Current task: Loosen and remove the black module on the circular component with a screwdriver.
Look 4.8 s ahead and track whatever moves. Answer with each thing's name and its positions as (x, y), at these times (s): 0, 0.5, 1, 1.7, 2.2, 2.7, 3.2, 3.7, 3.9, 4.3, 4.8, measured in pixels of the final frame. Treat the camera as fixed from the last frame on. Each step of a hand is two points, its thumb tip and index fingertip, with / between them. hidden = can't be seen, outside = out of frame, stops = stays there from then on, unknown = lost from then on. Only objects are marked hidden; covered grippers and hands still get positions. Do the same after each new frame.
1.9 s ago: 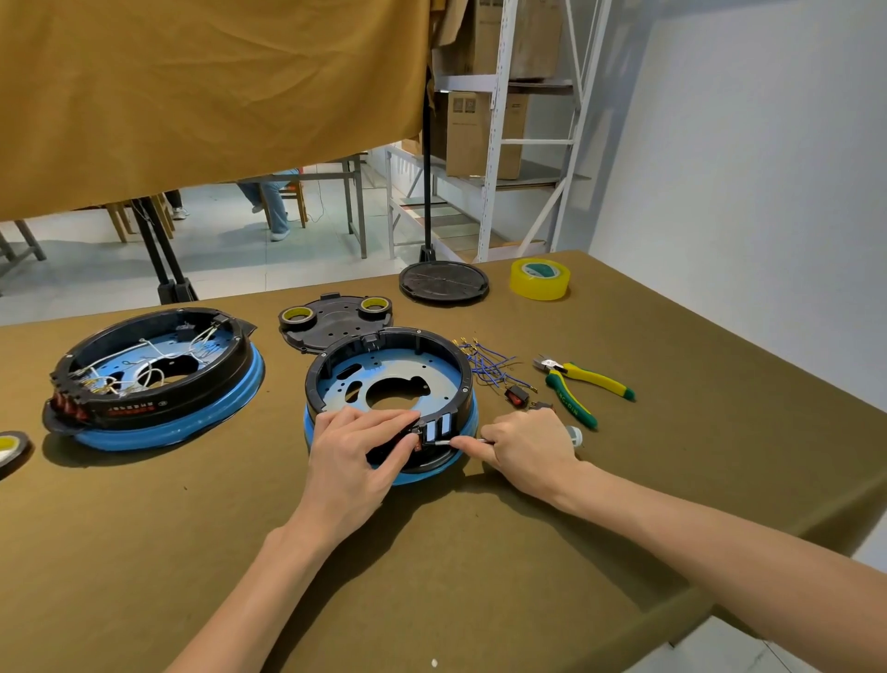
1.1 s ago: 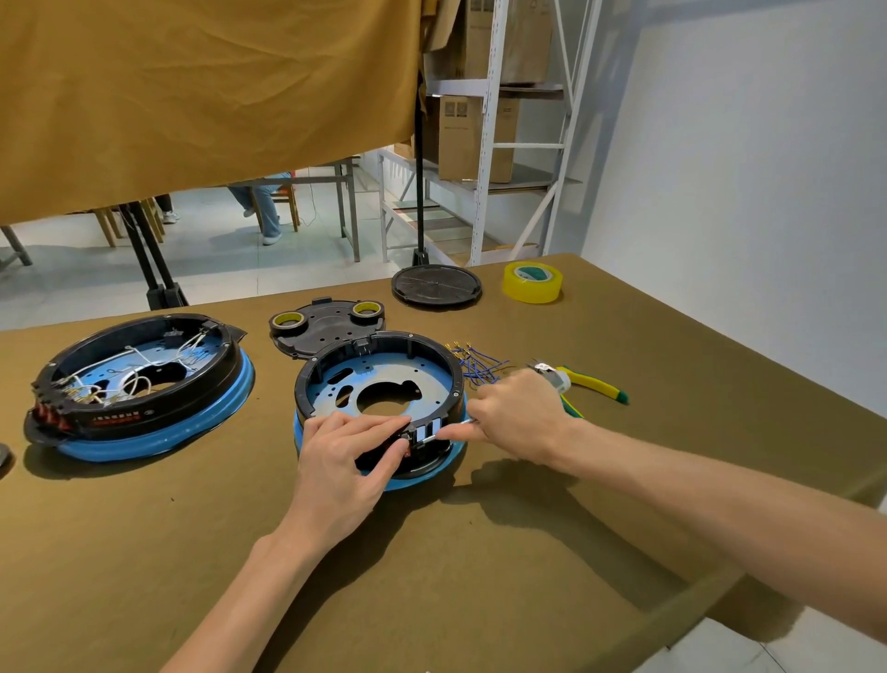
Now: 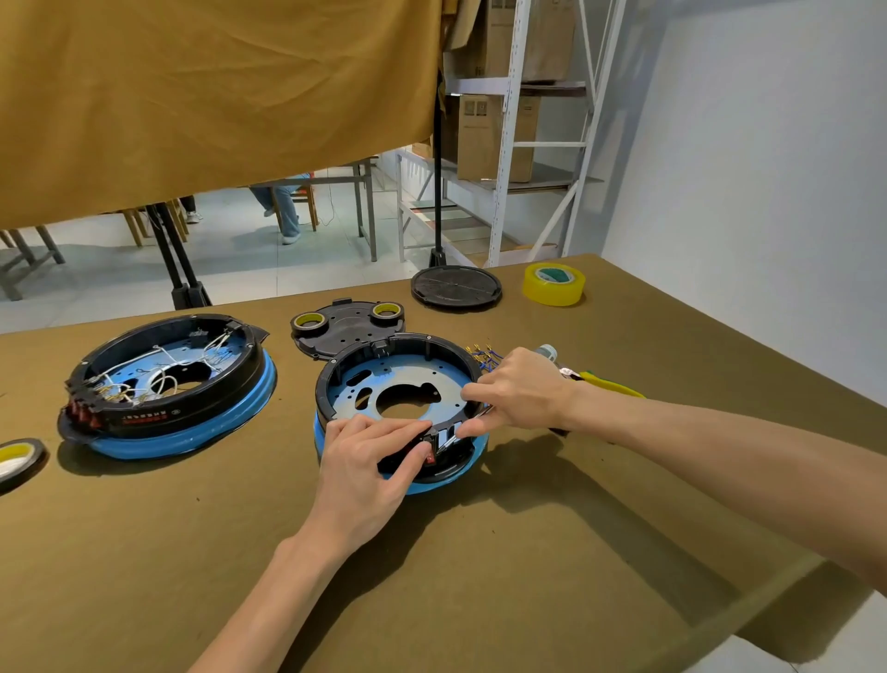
gray and white screwdriver: (499, 397) (495, 395) (497, 405) (508, 472) (510, 473) (510, 473) (510, 473) (510, 473) (510, 473) (531, 486) (514, 459)
small black and red switch module: (431, 450) (431, 450) (431, 450) (432, 459) (438, 453) (494, 423) (522, 415) stops
left hand: (426, 441)/(427, 414) (428, 440)/(426, 414) (426, 439)/(425, 413) (428, 437)/(427, 416) (427, 436)/(428, 417) (424, 448)/(432, 414) (422, 454)/(430, 417) (421, 453)/(411, 426) (418, 456)/(407, 430) (420, 457)/(412, 429) (416, 451)/(415, 428)
right hand: (455, 422)/(481, 394) (453, 422)/(479, 394) (457, 428)/(460, 379) (439, 457)/(467, 440) (429, 456)/(446, 466) (494, 429)/(502, 430) (526, 413)/(532, 407) (515, 410)/(524, 406) (530, 419)/(522, 420) (528, 440)/(544, 474) (493, 449)/(534, 464)

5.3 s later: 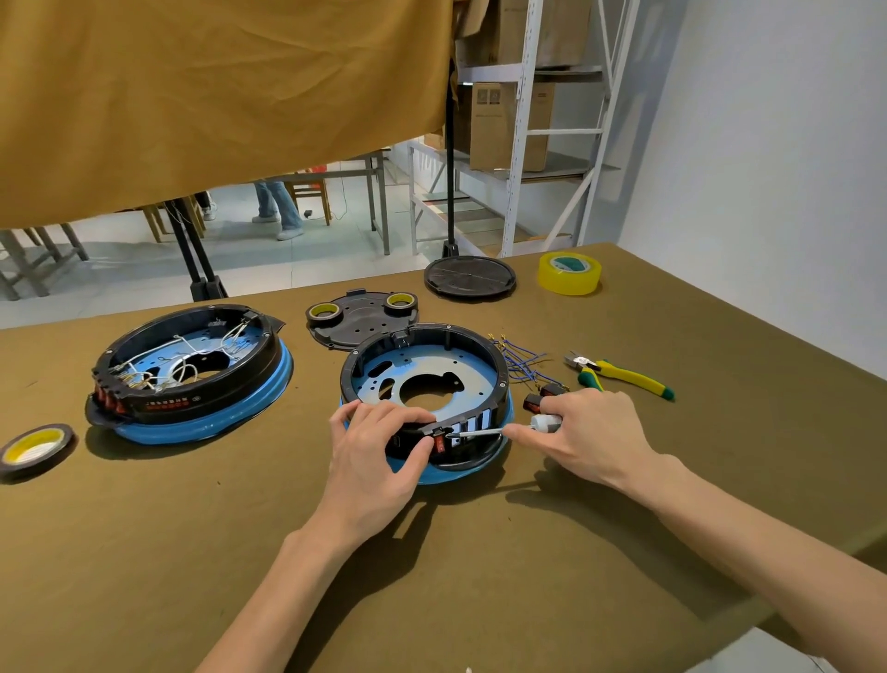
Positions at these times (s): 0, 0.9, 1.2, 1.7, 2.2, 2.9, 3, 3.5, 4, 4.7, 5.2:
gray and white screwdriver: (528, 426) (521, 412) (519, 424) (521, 426) (524, 429) (525, 441) (524, 443) (528, 437) (524, 412) (512, 402) (507, 399)
right hand: (506, 427)/(562, 434) (498, 417)/(564, 416) (496, 424)/(555, 436) (501, 423)/(555, 439) (503, 428)/(558, 448) (501, 438)/(555, 461) (498, 440)/(555, 461) (497, 440)/(561, 449) (495, 423)/(549, 410) (479, 420)/(512, 381) (477, 413)/(503, 383)

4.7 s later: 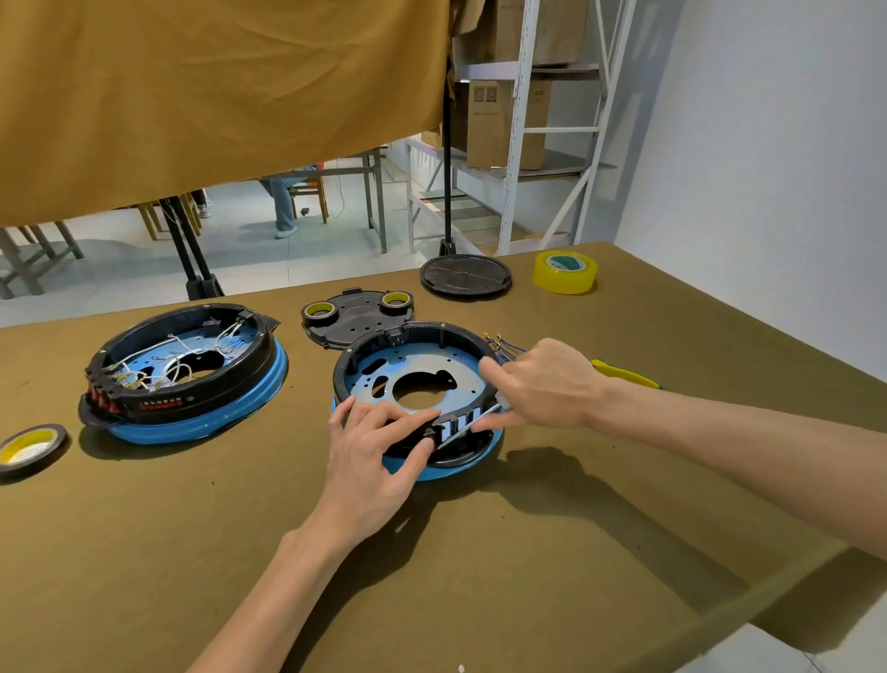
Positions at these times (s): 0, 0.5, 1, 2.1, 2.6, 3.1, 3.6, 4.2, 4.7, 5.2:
blue and black circular housing without wires: (419, 400) (416, 398) (416, 396) (418, 400) (417, 400) (417, 399) (420, 399) (406, 420) stops
gray and white screwdriver: (506, 401) (501, 398) (501, 406) (512, 454) (512, 454) (512, 454) (519, 451) (527, 467) (535, 504) (535, 504)
small black and red switch module: (431, 440) (431, 440) (431, 440) (426, 444) (569, 396) (569, 428) hidden hidden (567, 415) (567, 415)
left hand: (429, 433)/(434, 405) (428, 432)/(434, 403) (420, 422)/(432, 402) (406, 423)/(425, 403) (417, 429)/(426, 408) (419, 428)/(427, 408) (423, 430)/(427, 411) (367, 426)/(379, 444) (350, 411)/(360, 399) (347, 434)/(367, 415)
right hand: (472, 419)/(506, 381) (471, 413)/(497, 382) (474, 419)/(490, 387) (405, 442)/(427, 444) (557, 401)/(566, 394) (561, 431)/(559, 422) (540, 445)/(506, 412) (528, 417)/(498, 408) (456, 419)/(445, 393) (481, 387)/(468, 362)

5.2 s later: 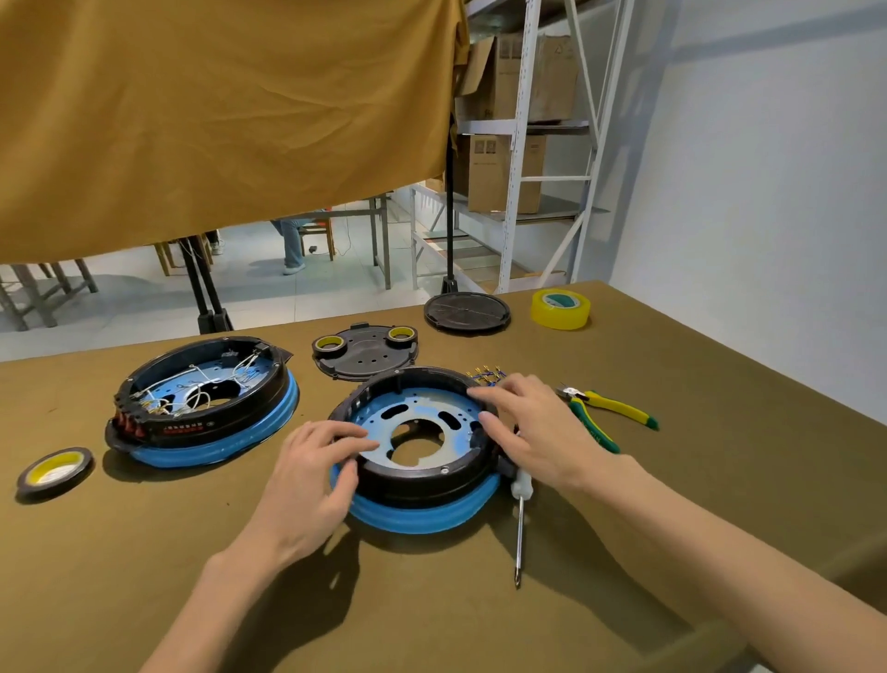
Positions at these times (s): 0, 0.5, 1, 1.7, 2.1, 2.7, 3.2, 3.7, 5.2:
blue and black circular housing without wires: (417, 447) (435, 442) (427, 442) (428, 441) (430, 440) (430, 440) (428, 443) (402, 447) (403, 443)
gray and white screwdriver: (521, 488) (521, 488) (521, 488) (521, 488) (521, 488) (532, 492) (581, 504) (552, 511) (516, 421)
left hand: (357, 456)/(375, 439) (426, 473)/(433, 452) (457, 467)/(459, 447) (457, 465)/(458, 442) (459, 463)/(459, 439) (457, 462)/(457, 435) (439, 478)/(450, 429) (448, 469)/(451, 426) (456, 445)/(449, 427)
right hand: (481, 414)/(469, 391) (480, 470)/(470, 453) (465, 466)/(464, 459) (467, 468)/(474, 466) (468, 464)/(473, 467) (545, 509)/(516, 498) (547, 491)/(548, 499) (519, 484)/(542, 510) (462, 441)/(479, 424)

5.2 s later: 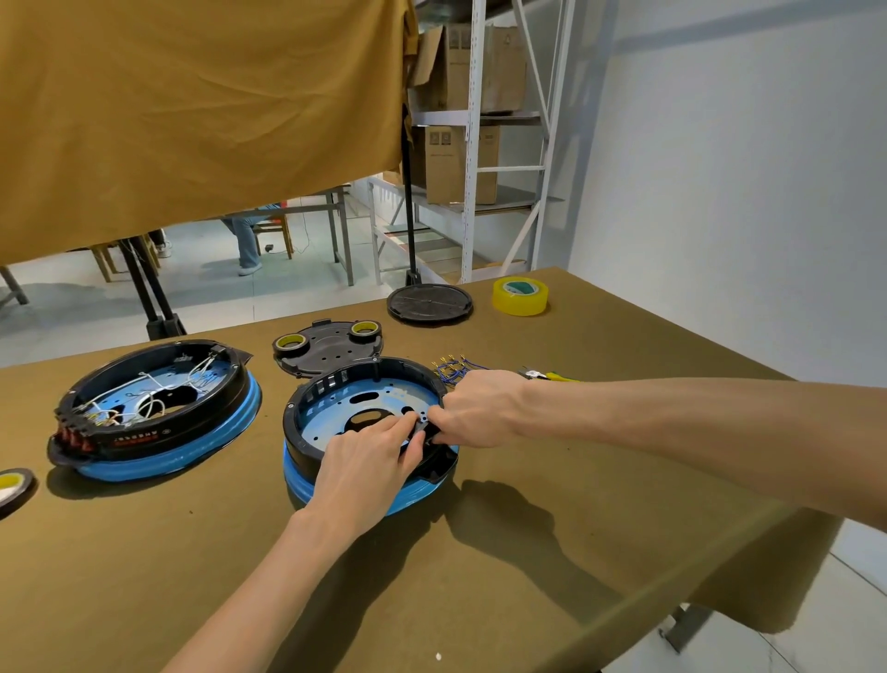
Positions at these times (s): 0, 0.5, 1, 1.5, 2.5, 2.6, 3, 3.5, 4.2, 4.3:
gray and white screwdriver: (478, 404) (460, 396) (493, 453) (519, 463) (524, 472) stops
small black socket module: (424, 432) (419, 423) (416, 423) (417, 421) (507, 395) (527, 392) (540, 414) (542, 414) hidden hidden
left hand: (422, 432)/(416, 415) (414, 437)/(406, 414) (409, 438)/(402, 412) (412, 435)/(404, 413) (425, 447)/(414, 429) (423, 448)/(413, 432) (423, 448)/(413, 436) (424, 445)/(414, 438) (401, 480)/(390, 457) (411, 483)/(409, 458)
right hand: (429, 427)/(445, 411) (423, 419)/(455, 404) (457, 444)/(480, 441) (492, 442)/(507, 443) (504, 388)/(505, 403) (514, 392)/(521, 396) (548, 405)/(544, 418) (527, 419)/(538, 407) (437, 410)/(443, 389) (438, 409)/(438, 384)

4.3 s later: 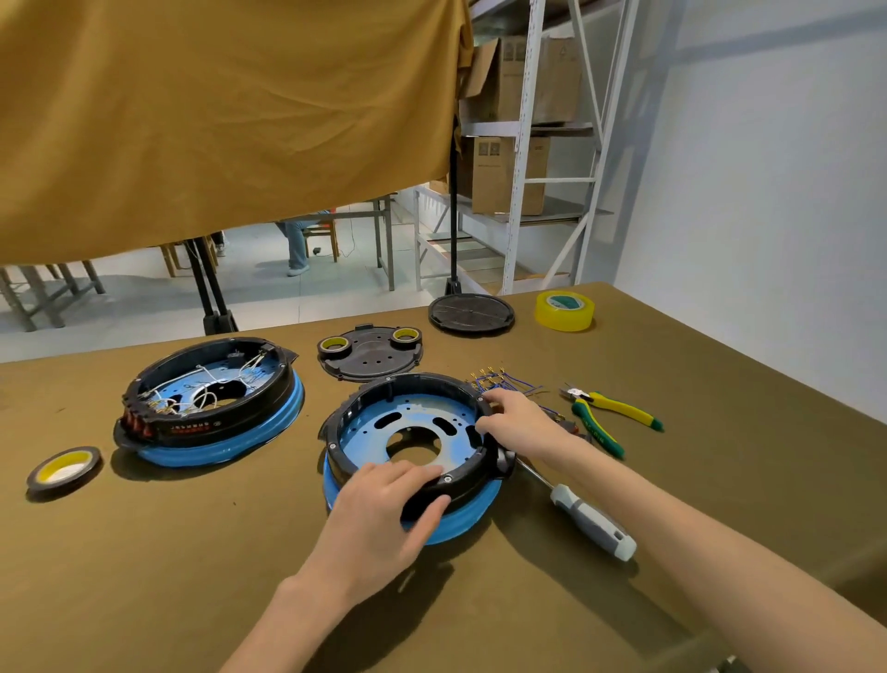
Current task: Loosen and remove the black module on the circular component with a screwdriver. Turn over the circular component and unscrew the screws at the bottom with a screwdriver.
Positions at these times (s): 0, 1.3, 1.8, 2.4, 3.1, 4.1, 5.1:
blue and black circular housing without wires: (414, 455) (421, 481) (422, 478) (422, 405) (426, 428) (399, 389) (407, 454)
left hand: (447, 498)/(446, 471) (355, 450)/(345, 406) (376, 491)/(398, 466) (381, 442)/(369, 375) (357, 368)/(368, 356) (329, 408)/(339, 406) (443, 538)/(432, 468)
right hand: (476, 422)/(477, 397) (469, 459)/(467, 407) (476, 460)/(464, 449) (450, 355)/(444, 369) (468, 347)/(459, 324) (465, 396)/(468, 383) (469, 440)/(480, 402)

